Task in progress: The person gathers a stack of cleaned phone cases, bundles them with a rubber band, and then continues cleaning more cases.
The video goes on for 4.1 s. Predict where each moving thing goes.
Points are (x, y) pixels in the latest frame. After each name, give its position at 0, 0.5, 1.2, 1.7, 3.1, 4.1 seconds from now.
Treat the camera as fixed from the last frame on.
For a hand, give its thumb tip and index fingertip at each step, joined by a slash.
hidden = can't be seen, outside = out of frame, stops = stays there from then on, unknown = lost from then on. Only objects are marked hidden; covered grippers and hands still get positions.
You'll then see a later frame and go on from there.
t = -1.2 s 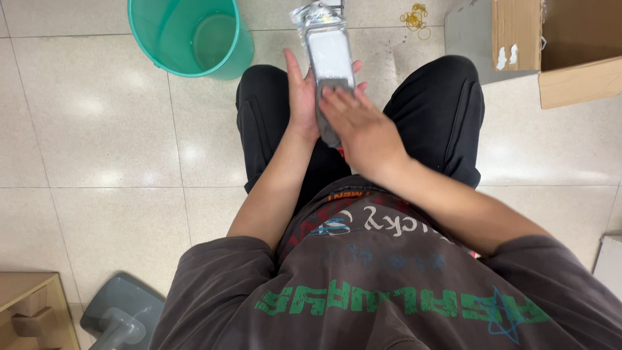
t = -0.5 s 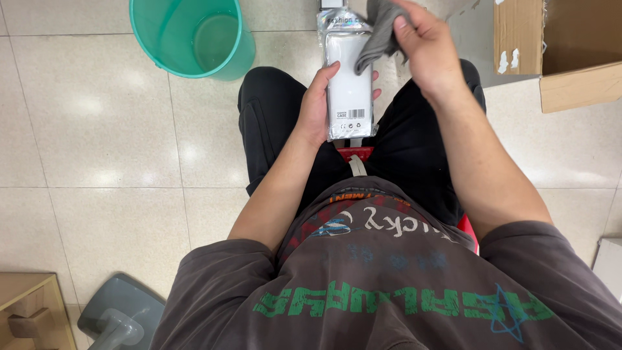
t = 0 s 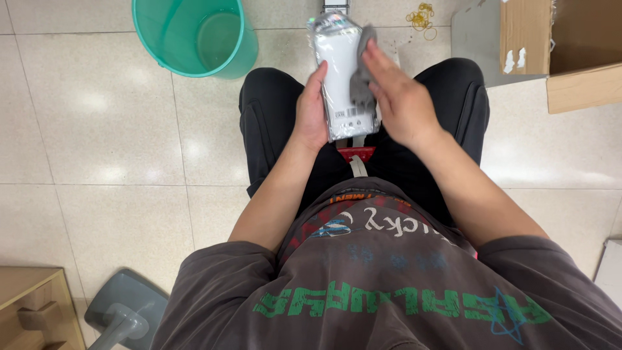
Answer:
phone case in clear plastic packaging: (343, 77) (348, 70) (326, 61) (337, 68) (320, 59) (347, 72)
grey cleaning cloth: (363, 70) (365, 53) (356, 85) (336, 44) (372, 92) (362, 50)
left hand: (326, 69)/(348, 69) (332, 64)/(353, 66) (316, 55)/(344, 53) (316, 64)/(351, 55) (290, 57)/(328, 48) (352, 76)/(343, 56)
right hand: (375, 92)/(367, 60) (374, 72)/(365, 39) (359, 120)/(342, 103) (346, 88)/(321, 58) (383, 87)/(375, 66) (371, 68)/(369, 28)

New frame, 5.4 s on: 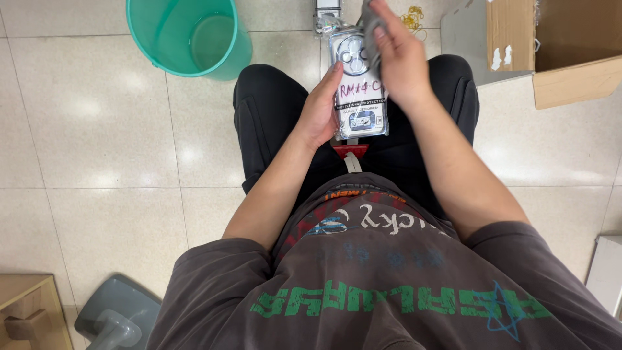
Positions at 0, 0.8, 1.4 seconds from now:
phone case in clear plastic packaging: (356, 78) (344, 3) (368, 13)
grey cleaning cloth: (371, 37) (352, 124) (343, 115)
left hand: (340, 70)/(358, 66) outside/(330, 6) (368, 11)/(359, 11)
right hand: (379, 40)/(374, 11) (352, 117)/(341, 114) (363, 124)/(348, 129)

